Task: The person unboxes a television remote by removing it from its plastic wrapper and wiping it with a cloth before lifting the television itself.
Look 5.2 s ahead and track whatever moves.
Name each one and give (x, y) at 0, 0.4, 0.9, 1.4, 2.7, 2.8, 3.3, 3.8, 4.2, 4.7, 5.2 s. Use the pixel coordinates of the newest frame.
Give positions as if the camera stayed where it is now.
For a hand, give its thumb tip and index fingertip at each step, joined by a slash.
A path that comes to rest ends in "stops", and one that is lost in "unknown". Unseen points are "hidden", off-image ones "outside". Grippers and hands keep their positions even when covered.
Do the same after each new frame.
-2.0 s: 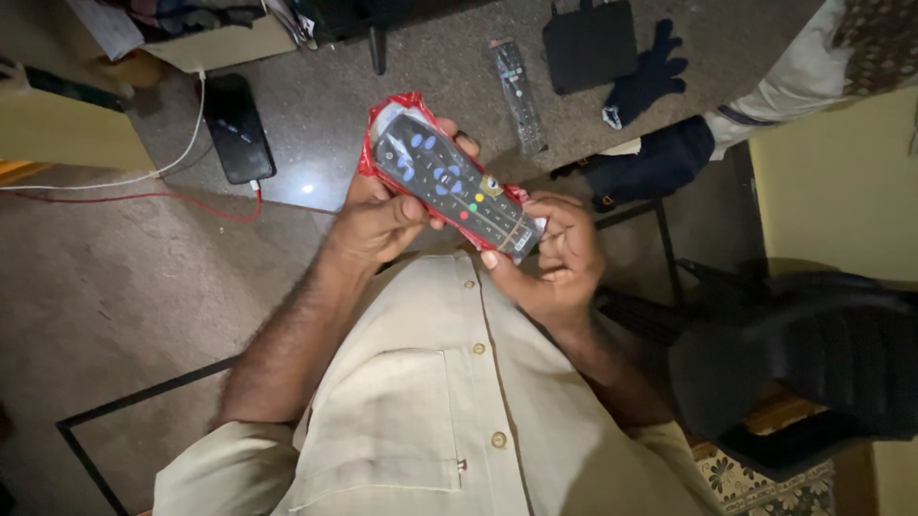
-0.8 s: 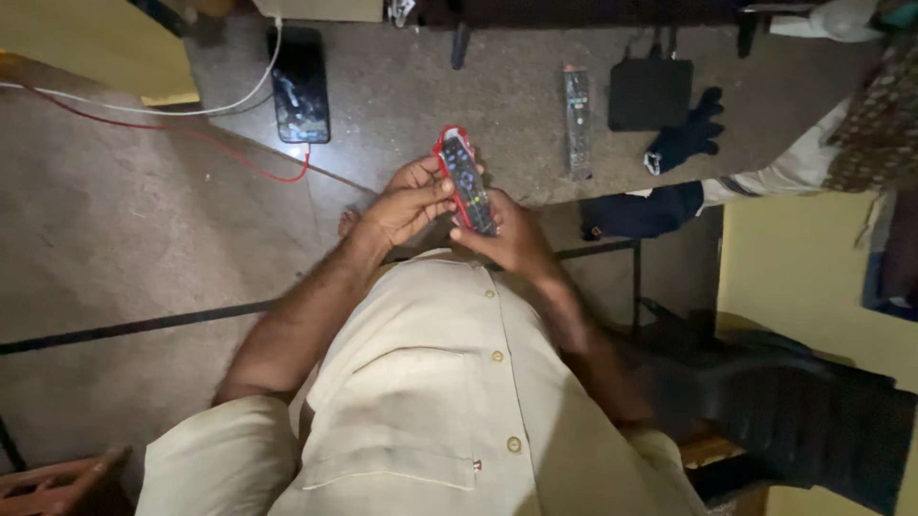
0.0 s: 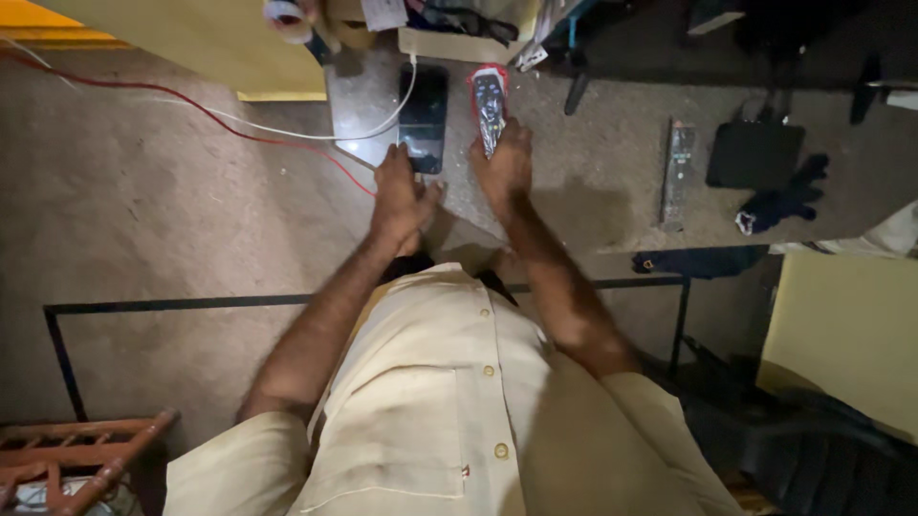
dark blue knit glove: (783, 199) (783, 199) (783, 199) (783, 199) (765, 196) (825, 183) (807, 137) (852, 145) (897, 150) (891, 152) (810, 195)
left hand: (437, 185)/(399, 142) (428, 203)/(423, 188) (469, 217)/(467, 219) (504, 227)/(497, 228) (695, 233)/(691, 189) (689, 231)/(684, 187) (703, 238)/(704, 195) (675, 233)/(662, 193) (653, 220)/(642, 184) (635, 225)/(622, 192) (651, 235)/(635, 198)
right hand: (480, 140)/(504, 124) (469, 177)/(477, 156) (498, 425)/(507, 396) (554, 400)/(575, 409) (749, 210)/(756, 195) (794, 197)/(807, 182) (778, 157)/(796, 116) (798, 185)/(822, 149) (841, 164)/(870, 149) (827, 169)/(858, 150) (762, 223)/(796, 198)

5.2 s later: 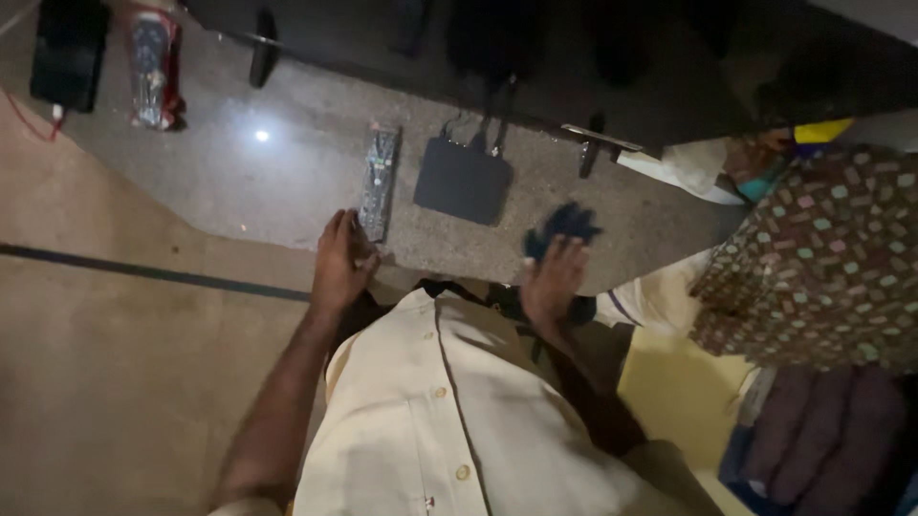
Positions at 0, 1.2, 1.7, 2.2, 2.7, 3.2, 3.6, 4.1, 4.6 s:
slim remote in clear plastic wrapper: (377, 182) (377, 182) (377, 182) (377, 182) (377, 182) (385, 182) (364, 209) (337, 229) (313, 210)
dark blue knit glove: (561, 236) (488, 207) (489, 277) (432, 284) (333, 231) (338, 204) (292, 250) (303, 203) (309, 185)
left hand: (376, 257)/(351, 214) (394, 265)/(372, 213) (374, 255)/(354, 213) (355, 258)/(348, 214) (360, 268)/(348, 239) (357, 209)/(360, 188) (319, 212)/(363, 220) (307, 229)/(340, 249) (297, 246)/(296, 215)
right hand: (530, 260)/(563, 239) (472, 240)/(489, 206) (500, 298)/(495, 273) (479, 294)/(443, 277) (381, 260)/(359, 226) (367, 233)/(369, 205) (327, 257)/(337, 237) (336, 220)/(330, 190) (341, 205)/(332, 174)

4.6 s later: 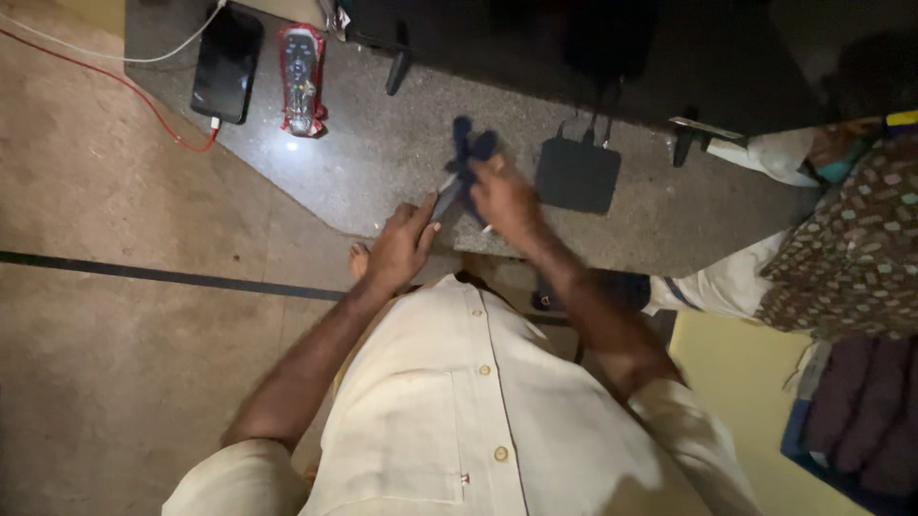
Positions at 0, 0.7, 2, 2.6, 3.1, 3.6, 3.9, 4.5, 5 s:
slim remote in clear plastic wrapper: (448, 196) (440, 182) (419, 154) (468, 184) (463, 175) (450, 178) (428, 174) (428, 145) (445, 173)
dark blue knit glove: (472, 166) (438, 184) (485, 199) (445, 185) (500, 124) (468, 114) (486, 143) (424, 153) (453, 129)
left hand: (434, 229)/(431, 200) (437, 225)/(416, 199) (399, 158)/(435, 162) (448, 210)/(455, 197) (439, 209)/(440, 174) (453, 179)/(458, 168) (444, 172)/(447, 166) (416, 131)/(441, 136) (435, 154)/(457, 165)
right hand: (477, 190)/(472, 162) (445, 226)/(434, 193) (485, 206)/(485, 198) (468, 238)/(445, 202) (507, 138)/(505, 114) (476, 139)/(477, 103) (487, 151)/(494, 128) (421, 200)/(426, 165) (441, 147)/(453, 123)

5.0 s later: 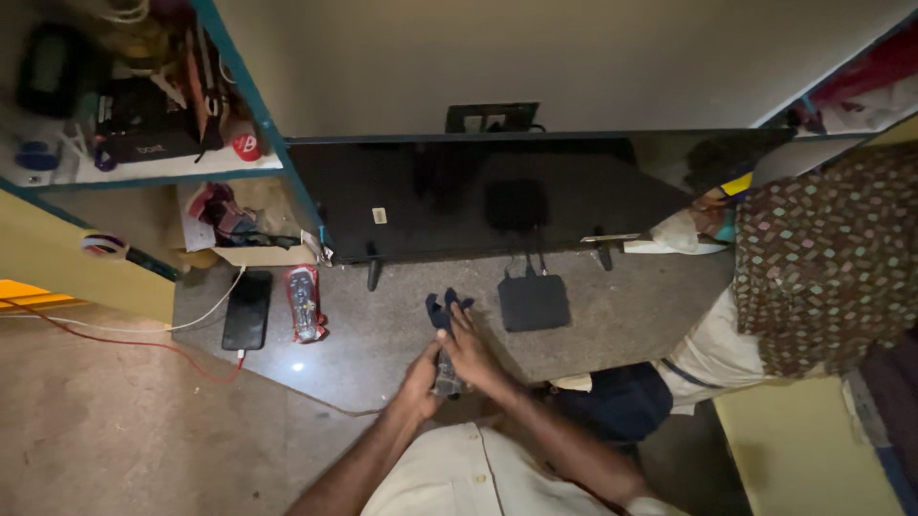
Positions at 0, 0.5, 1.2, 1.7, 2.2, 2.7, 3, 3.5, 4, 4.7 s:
slim remote in clear plastic wrapper: (448, 355) (435, 348) (439, 350) (464, 394) (481, 345) (488, 379) (501, 386) (510, 375) (521, 382) (493, 360)
dark blue knit glove: (448, 318) (435, 334) (438, 352) (471, 342) (479, 331) (561, 351) (532, 364) (534, 333) (533, 339) (528, 388)
left hand: (439, 342)/(460, 345) (430, 337)/(447, 331) (427, 343)/(450, 345) (460, 362)/(479, 377) (483, 373)/(485, 357) (487, 401)/(485, 368) (506, 390)/(511, 367) (508, 363)/(517, 354) (510, 372)/(524, 369) (486, 350)/(499, 349)
right hand: (441, 335)/(447, 314) (436, 364)/(438, 337) (439, 386)/(439, 359) (476, 338)/(471, 332) (474, 356)/(473, 332) (569, 317)/(550, 319) (544, 341)/(529, 338) (526, 346)/(526, 351) (540, 338)/(535, 346) (544, 415)/(534, 391)

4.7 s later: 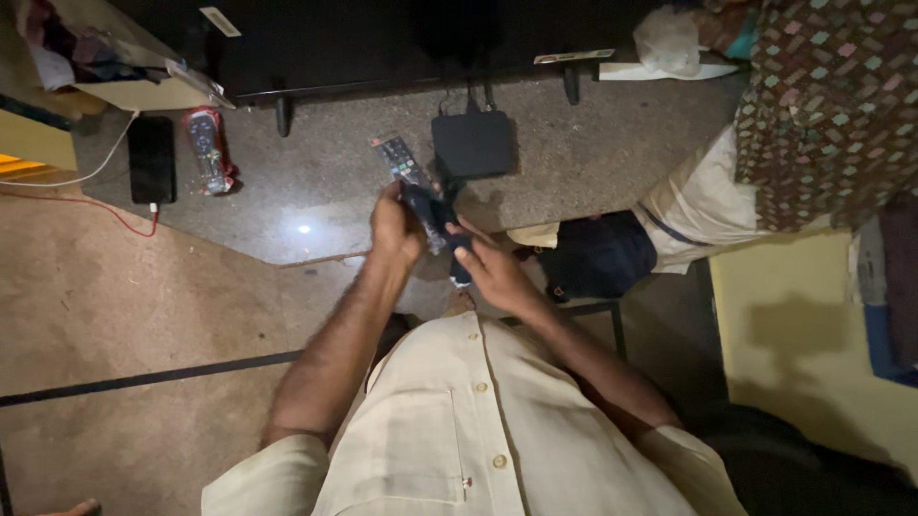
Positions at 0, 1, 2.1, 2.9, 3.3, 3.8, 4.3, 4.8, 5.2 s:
slim remote in clear plastic wrapper: (415, 191) (436, 179) (421, 202) (405, 199) (411, 208) (428, 248) (405, 274) (376, 269) (361, 229)
dark blue knit glove: (440, 224) (446, 207) (423, 180) (407, 214) (474, 231) (436, 201) (433, 193) (397, 161) (393, 223)
left hand: (405, 180)/(420, 177) (413, 189)/(446, 182) (405, 200)/(445, 183) (410, 188)/(424, 184) (398, 182)/(420, 192) (417, 213)/(436, 202) (447, 240)/(458, 229) (432, 232)/(430, 206) (373, 188)/(416, 181)
right hand: (457, 253)/(450, 226) (452, 262)/(447, 224) (429, 211)/(423, 175) (427, 263)/(421, 231) (491, 246)/(488, 226) (454, 183)/(458, 181) (476, 166)/(463, 164) (431, 187)/(421, 168) (441, 272)/(412, 249)

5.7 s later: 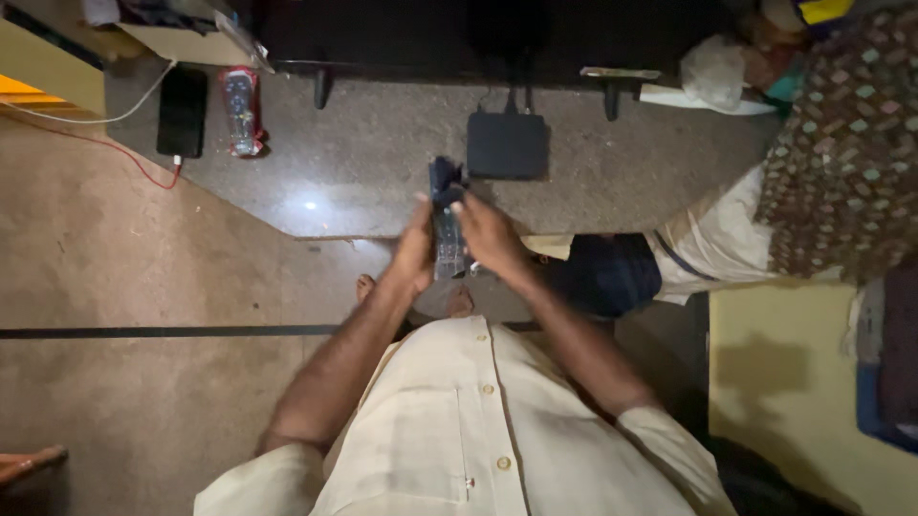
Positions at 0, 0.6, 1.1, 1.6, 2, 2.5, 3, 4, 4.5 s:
black remote in red-edged plastic wrapper: (242, 112) (242, 112) (242, 112) (252, 134) (283, 155) (328, 179) (279, 169) stops
slim remote in clear plastic wrapper: (448, 221) (380, 162) (366, 168) (366, 168) (366, 168) (338, 159) (275, 195) (204, 209) (175, 188)
dark blue knit glove: (449, 191) (483, 232) (483, 222) (530, 252) (574, 196) (515, 194) stops
left hand: (409, 197)/(452, 196) (412, 168)/(415, 163) (418, 180)/(403, 173) (301, 166)/(241, 130) (314, 186)/(273, 152) (361, 218)/(334, 174) (342, 146)/(368, 143) (362, 178)/(388, 176) (317, 166)/(382, 153)
right hand: (456, 212)/(454, 199) (517, 214)/(508, 209) (528, 210)/(523, 204) (581, 243)/(576, 249) (589, 195)/(611, 193) (385, 205)/(416, 181) (390, 253)/(391, 217) (416, 284)/(405, 246) (389, 275)/(408, 229)

